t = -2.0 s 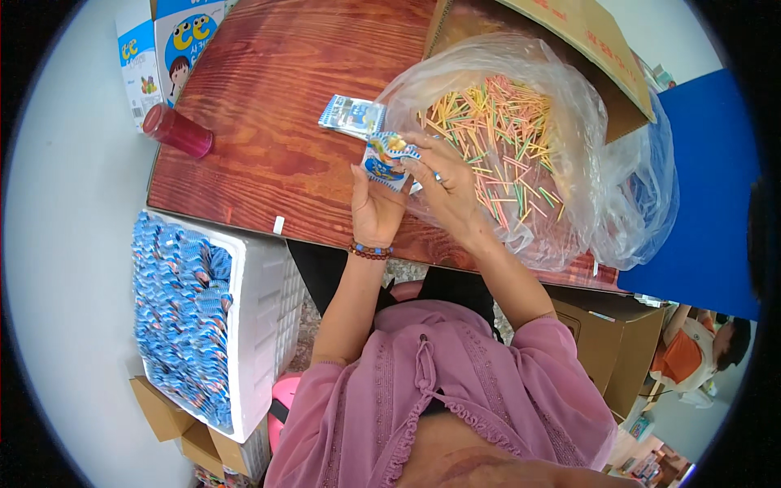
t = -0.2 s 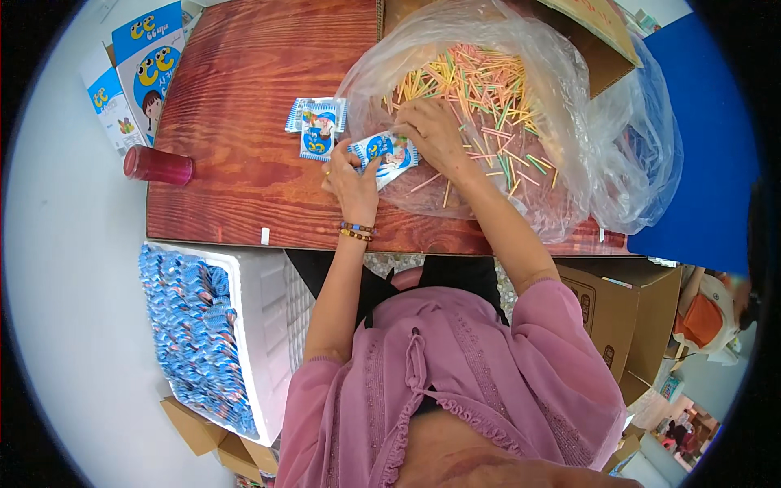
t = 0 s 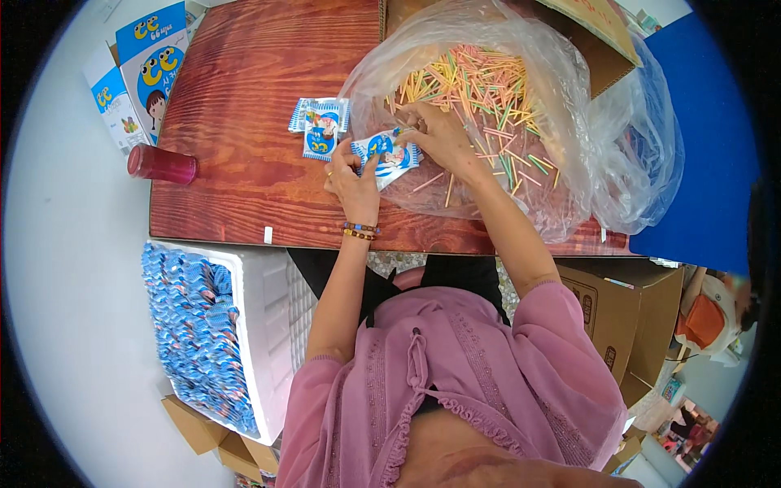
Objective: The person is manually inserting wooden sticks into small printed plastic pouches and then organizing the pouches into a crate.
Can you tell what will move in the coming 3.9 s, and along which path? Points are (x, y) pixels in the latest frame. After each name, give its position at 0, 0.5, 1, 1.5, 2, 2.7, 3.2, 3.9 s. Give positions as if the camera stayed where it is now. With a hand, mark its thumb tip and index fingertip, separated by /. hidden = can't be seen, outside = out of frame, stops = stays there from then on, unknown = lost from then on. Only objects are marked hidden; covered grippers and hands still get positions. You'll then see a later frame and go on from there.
blue and white printed pouch: (386, 150) (382, 163) (379, 177) (375, 177) (385, 187) (383, 197) stops
left hand: (380, 160)/(347, 142) (377, 161)/(376, 154) (371, 172)/(370, 166) (358, 173)/(366, 170) (365, 183)/(376, 180) (361, 193)/(370, 188) stops
right hand: (405, 133)/(409, 120) (406, 151)/(404, 153) (403, 165)/(400, 166) (416, 169)/(413, 162) (467, 116)/(463, 110) (509, 65)/(503, 65) (502, 65)/(506, 49) (479, 108)/(473, 103)

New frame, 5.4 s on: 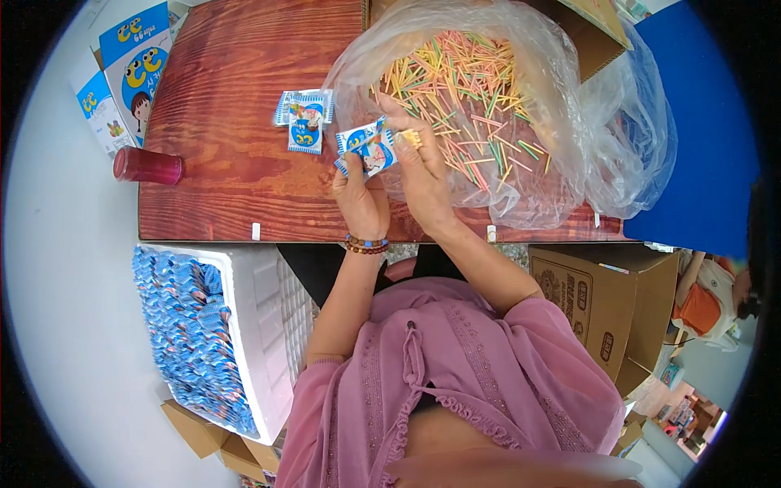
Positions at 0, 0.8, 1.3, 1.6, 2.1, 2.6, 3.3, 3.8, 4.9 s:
blue and white printed pouch: (367, 159) (339, 151) (331, 163) (309, 140) stops
blue and white printed pouch: (364, 137) (364, 137) (364, 137) (364, 137) (364, 137) (369, 140) (353, 129) (374, 160) (383, 163)
left hand: (349, 155)/(359, 145) (321, 166)/(337, 141) (320, 172)/(318, 157) (294, 151)/(283, 143) (311, 151)/(285, 137) (352, 144)/(337, 127) (348, 131)/(342, 126) (361, 158)/(362, 151) (360, 170)/(368, 164)
right hand: (400, 139)/(390, 118) (352, 165)/(352, 142) (336, 153)/(340, 156) (312, 135)/(324, 143) (384, 129)/(385, 112) (386, 120)/(386, 117) (387, 119)/(382, 117) (390, 145)/(386, 144) (405, 172)/(399, 165)

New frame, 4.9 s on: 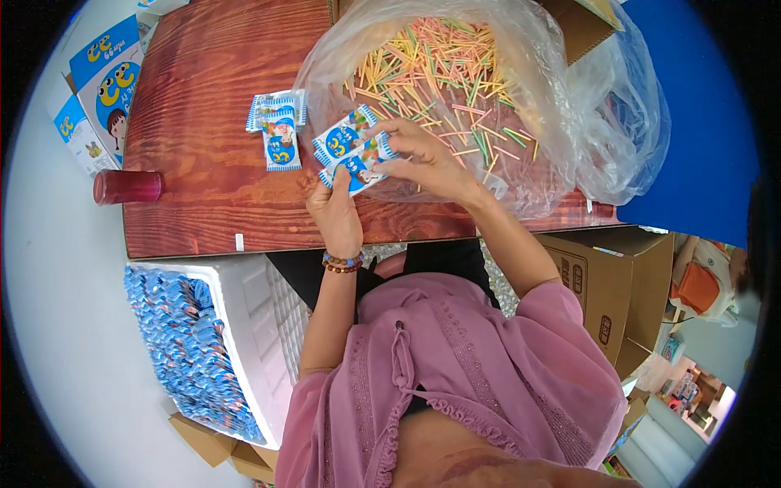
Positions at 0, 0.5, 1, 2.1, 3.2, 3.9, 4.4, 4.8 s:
blue and white printed pouch: (359, 165) (361, 190) (368, 196) (368, 193) (360, 187) (354, 163) (335, 168) (319, 162)
bunch of colored sticks: hidden hidden hidden hidden (456, 89) (403, 134) (358, 148) hidden
left hand: (337, 172)/(345, 164) (335, 193)/(345, 187) (346, 198)/(353, 194) (350, 195)/(355, 188) (339, 187)/(348, 181) (331, 166)/(346, 157) (318, 167)/(331, 151) (306, 172)/(317, 147)
right hand: (384, 171)/(377, 164) (458, 50)/(455, 43) (468, 15)/(454, 3) (465, 31)/(465, 32) (443, 91)/(439, 89) (408, 129)/(398, 123) (363, 153)/(344, 124) (339, 165)/(334, 142)

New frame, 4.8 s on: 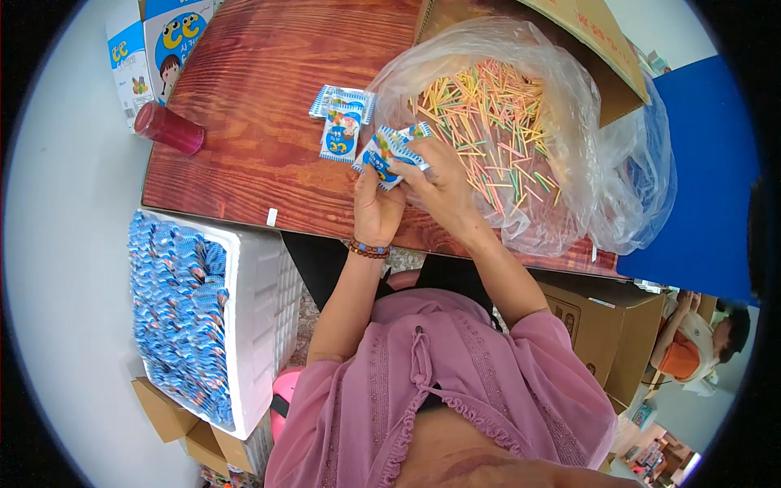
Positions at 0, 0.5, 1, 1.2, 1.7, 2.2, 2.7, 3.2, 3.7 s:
blue and white printed pouch: (386, 157) (354, 165) (341, 140) stops
blue and white printed pouch: (411, 135) (411, 135) (411, 135) (411, 135) (406, 147) (401, 128) (404, 145) (405, 171) (422, 181)
left hand: (366, 165)/(380, 145) (351, 168)/(349, 155) (353, 165)/(329, 147) (352, 163)/(329, 147) (388, 152)/(368, 130) (392, 138)/(379, 136) (391, 152)/(392, 146) (378, 167)/(384, 166) (390, 175)/(401, 179)
right hand: (406, 164)/(405, 143) (372, 157)/(373, 160) (386, 122)/(389, 115) (424, 132)/(427, 122) (430, 134)/(430, 133) (433, 121)/(430, 116) (426, 150)/(421, 149) (445, 163)/(443, 162) (444, 200)/(431, 192)

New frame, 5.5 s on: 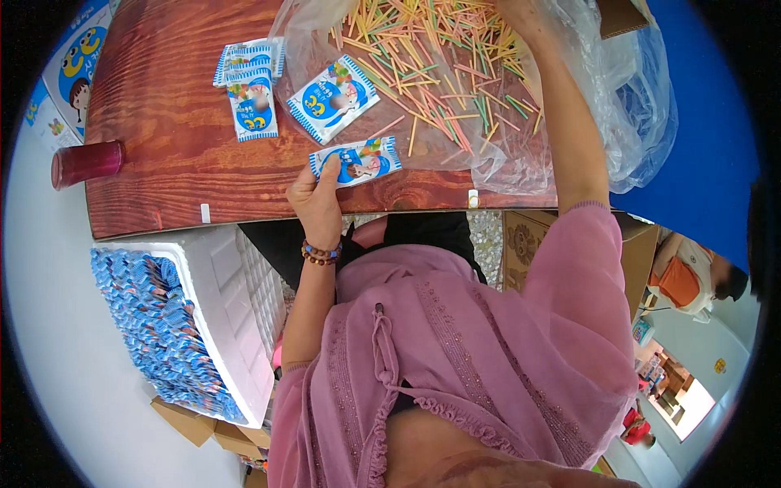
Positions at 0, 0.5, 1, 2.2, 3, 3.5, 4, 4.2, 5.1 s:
blue and white printed pouch: (355, 162) (355, 159) (346, 152) (363, 136) (320, 141) (312, 142) (316, 142) stops
bunch of colored sticks: hidden (448, 67) (462, 65) (426, 116) (348, 133) (337, 145) (331, 142) (326, 143) (330, 153)
left hand: (332, 158)/(340, 157) (330, 155)/(339, 155) (321, 152)/(329, 148) (332, 135)/(353, 128) (320, 142)/(333, 124) (311, 151)/(324, 129) (311, 146)/(323, 128) (311, 148)/(323, 131) (319, 154)/(326, 138)
right hand: (496, 1)/outside (441, 69)/(434, 65) (450, 68)/(446, 65) (423, 119)/(416, 108) (340, 143)/(328, 109) (331, 173)/(313, 125) (358, 160)/(364, 134) (353, 165)/(358, 148) (345, 176)/(361, 156)

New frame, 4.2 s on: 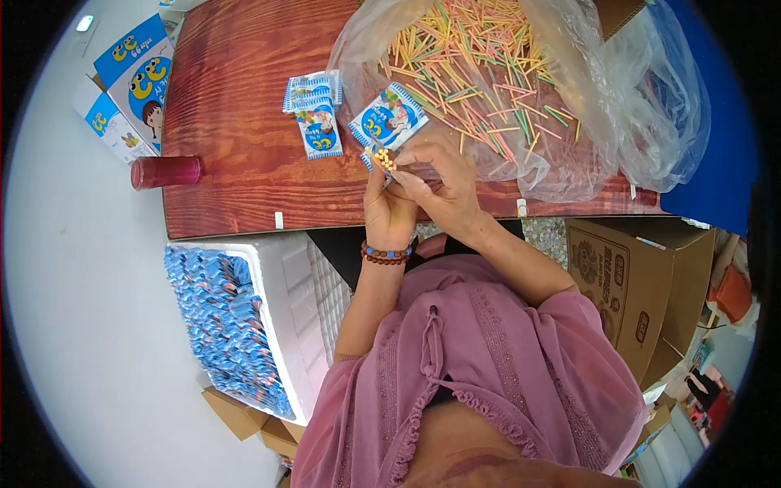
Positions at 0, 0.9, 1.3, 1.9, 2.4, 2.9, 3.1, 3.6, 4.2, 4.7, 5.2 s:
blue and white printed pouch: (376, 159) (379, 159) (375, 158) (375, 159) (376, 159) (375, 159) (381, 158) (385, 154) (352, 167) (325, 142) (320, 141)
bunch of colored sticks: (383, 159) (387, 167) (391, 169) (392, 173) (392, 173) (401, 168) hidden hidden hidden hidden hidden
left hand: (372, 164)/(382, 150) (379, 169)/(385, 156) (377, 170)/(382, 158) (379, 171)/(383, 160) (380, 170)/(386, 161) (381, 166)/(388, 152) (378, 160)/(383, 148) (365, 160)/(383, 141) (295, 211)/(290, 197) (342, 154)/(308, 138) (337, 152)/(301, 138)
right hand: (404, 175)/(406, 160) (398, 184)/(408, 166) (400, 187)/(411, 169) (395, 191)/(409, 168) (392, 193)/(403, 162) (397, 177)/(398, 154) (409, 168)/(402, 155) (408, 157)/(409, 143) (361, 156)/(356, 151) (369, 88)/(371, 78) (403, 90)/(408, 87)

